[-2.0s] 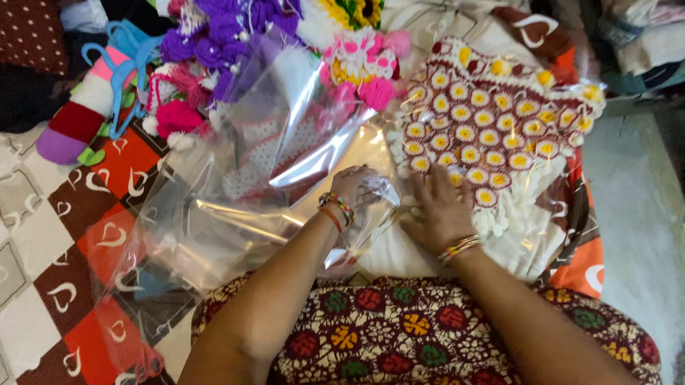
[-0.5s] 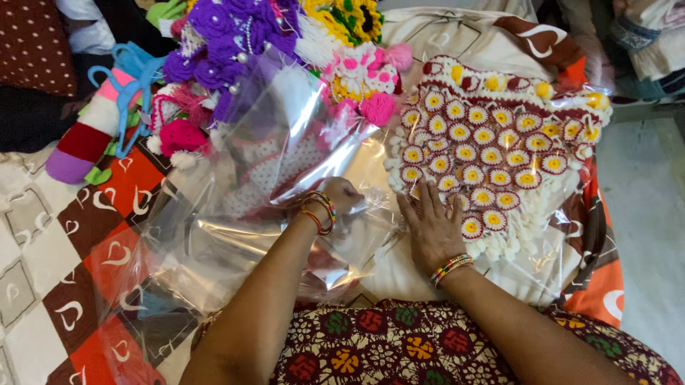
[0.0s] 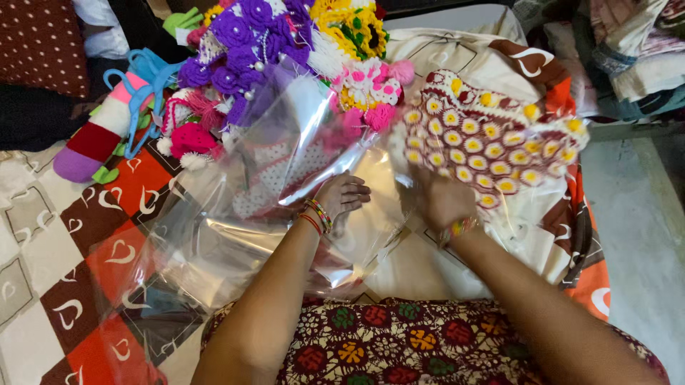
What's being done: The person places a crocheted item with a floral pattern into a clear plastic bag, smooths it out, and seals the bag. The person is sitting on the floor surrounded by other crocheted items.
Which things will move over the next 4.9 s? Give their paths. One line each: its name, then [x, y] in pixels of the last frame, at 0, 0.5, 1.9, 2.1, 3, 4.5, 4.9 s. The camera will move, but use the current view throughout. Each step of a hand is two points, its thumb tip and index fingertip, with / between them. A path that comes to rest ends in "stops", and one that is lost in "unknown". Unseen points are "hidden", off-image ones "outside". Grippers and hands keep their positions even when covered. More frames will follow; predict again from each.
maroon, white and yellow floral crocheted piece: [490, 144] [457, 148] [446, 168] [449, 168] [446, 170] [443, 160] [443, 160]
clear plastic bag: [488, 158] [481, 159] [451, 181] [453, 181] [452, 184] [446, 186] [445, 185]
left hand: [346, 172]/[361, 184] [333, 162]/[341, 161] [391, 191]/[387, 159] [389, 189]/[380, 156] [415, 224]/[416, 185] [500, 186]/[525, 169] [513, 179]/[532, 163]
right hand: [414, 190]/[416, 166] [574, 153]/[570, 139] [545, 195]/[539, 181] [544, 202]/[538, 185] [541, 193]/[564, 174] [546, 182]/[555, 169] [550, 178]/[555, 171]

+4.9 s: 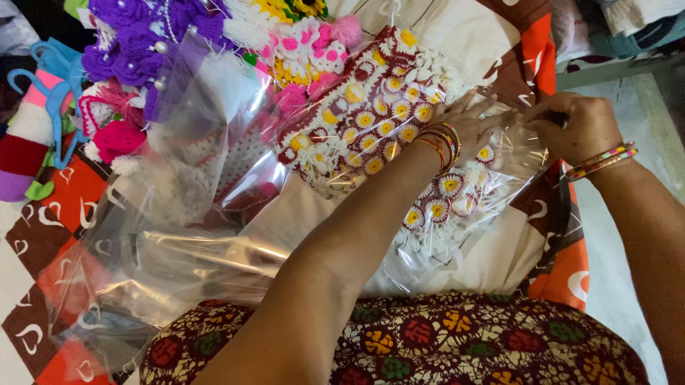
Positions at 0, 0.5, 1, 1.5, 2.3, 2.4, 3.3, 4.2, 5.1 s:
left hand: [485, 134]/[508, 110] [491, 107]/[518, 94] [506, 106]/[512, 103] [508, 106]/[504, 103] [457, 131]/[467, 99] [459, 131]/[469, 99] [454, 130]/[467, 94] [443, 135]/[444, 103] [457, 233]/[457, 203]
right hand: [530, 126]/[536, 116] [528, 127]/[527, 115] [533, 118]/[538, 110] [561, 155]/[560, 153] [528, 208]/[517, 196] [533, 212]/[526, 187] [468, 267]/[466, 225] [518, 265]/[500, 236] [509, 219]/[495, 199]

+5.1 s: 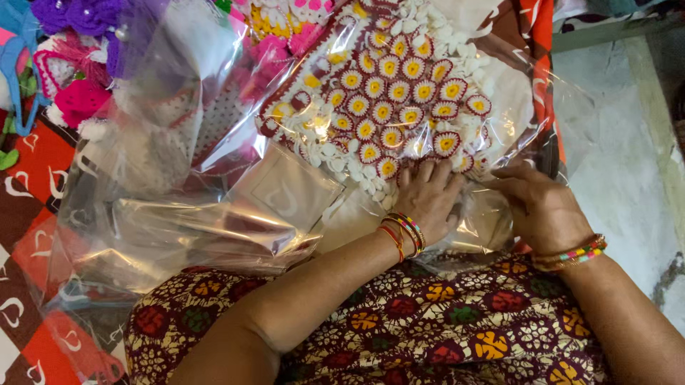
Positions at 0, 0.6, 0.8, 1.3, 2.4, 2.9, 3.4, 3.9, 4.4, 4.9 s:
maroon, white and yellow floral crocheted piece: [385, 98] [385, 98] [385, 98] [385, 98] [385, 98] [385, 98] [375, 111] [369, 118] stops
clear plastic bag: [417, 123] [415, 125] [420, 130] [416, 128] [426, 133] [417, 128] [412, 143] [402, 144] stops
left hand: [453, 213]/[456, 183] [454, 200]/[453, 191] [470, 210]/[465, 201] [502, 228]/[477, 187] [503, 222]/[504, 209] [494, 216]/[492, 203] [371, 115]/[356, 81] [309, 109]/[293, 81] [312, 111]/[295, 84] [317, 107]/[299, 84]
right hand: [506, 199]/[493, 179] [510, 192]/[522, 178] [515, 193]/[503, 162] [527, 187]/[519, 181] [509, 155]/[514, 149] [486, 161]/[489, 153] [424, 172]/[406, 134] [396, 122]/[371, 99] [370, 118]/[362, 84] [365, 105]/[367, 49]

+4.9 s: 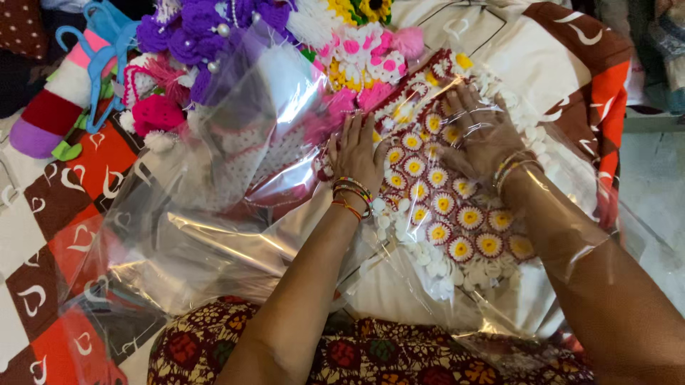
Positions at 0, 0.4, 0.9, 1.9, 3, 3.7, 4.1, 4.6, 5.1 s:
left hand: [384, 143]/[369, 116] [387, 141]/[370, 115] [388, 142]/[370, 115] [385, 142]/[371, 113] [341, 190]/[344, 163] [349, 190]/[367, 164] [338, 189]/[348, 181] [338, 185]/[350, 178] [341, 186]/[355, 175]
right hand: [437, 151]/[449, 96] [445, 150]/[459, 118] [454, 125]/[458, 116] [469, 150]/[468, 119] [395, 220]/[371, 189] [415, 224]/[384, 216] [385, 230]/[363, 197] [380, 219]/[360, 195] [371, 225]/[349, 205]

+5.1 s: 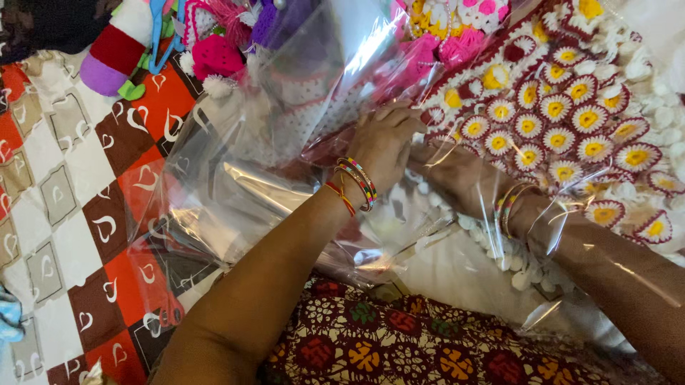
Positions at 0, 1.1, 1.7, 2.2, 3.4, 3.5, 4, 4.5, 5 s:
maroon, white and yellow floral crocheted piece: [546, 130] [553, 134] [553, 135] [550, 139] [551, 108] [556, 108] [571, 94] [625, 104] [597, 150]
clear plastic bag: [559, 160] [566, 164] [565, 167] [560, 171] [559, 154] [562, 154] [575, 136] [616, 141] [595, 174]
left hand: [403, 142]/[422, 129] [394, 168]/[432, 129] [392, 165]/[434, 128] [421, 185]/[465, 158] [413, 36]/[431, 14] [430, 45]/[447, 9] [474, 103]/[495, 64] [455, 163]/[452, 128] [467, 204]/[465, 160]
right hand: [433, 188]/[411, 164] [466, 203]/[434, 189] [494, 211]/[461, 207] [500, 206]/[485, 191] [454, 168]/[450, 127] [458, 159]/[452, 119] [523, 179]/[545, 130] [508, 208]/[512, 156] [513, 230]/[526, 178]

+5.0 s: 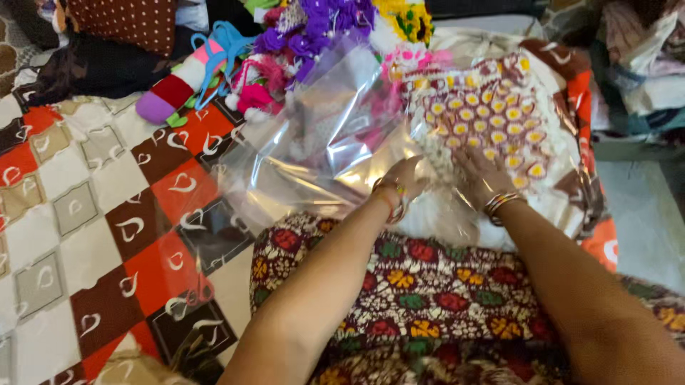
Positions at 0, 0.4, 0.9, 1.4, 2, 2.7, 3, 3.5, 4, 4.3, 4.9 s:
maroon, white and yellow floral crocheted piece: [487, 126] [467, 127] [470, 112] [475, 114] [464, 109] [465, 110] [468, 114] [465, 111] [467, 116] [470, 115] [477, 111]
clear plastic bag: [490, 150] [471, 152] [470, 131] [472, 128] [464, 121] [467, 130] [472, 131] [469, 133] [471, 136] [477, 138] [483, 138]
left hand: [427, 176]/[421, 151] [407, 165]/[413, 139] [456, 180]/[454, 151] [435, 171]/[448, 156] [440, 169]/[441, 164] [397, 129]/[395, 126] [391, 127]/[391, 123] [389, 127]/[391, 122] [391, 136]/[399, 111] [400, 141]/[405, 117] [418, 137]/[423, 112]
right hand: [456, 184]/[457, 150] [425, 155]/[442, 126] [433, 147]/[435, 114] [433, 141]/[434, 123] [407, 130]/[409, 101] [402, 138]/[395, 111] [396, 136]/[390, 112] [397, 133]/[400, 101] [404, 148]/[395, 123] [443, 155]/[449, 120] [429, 157]/[433, 125]

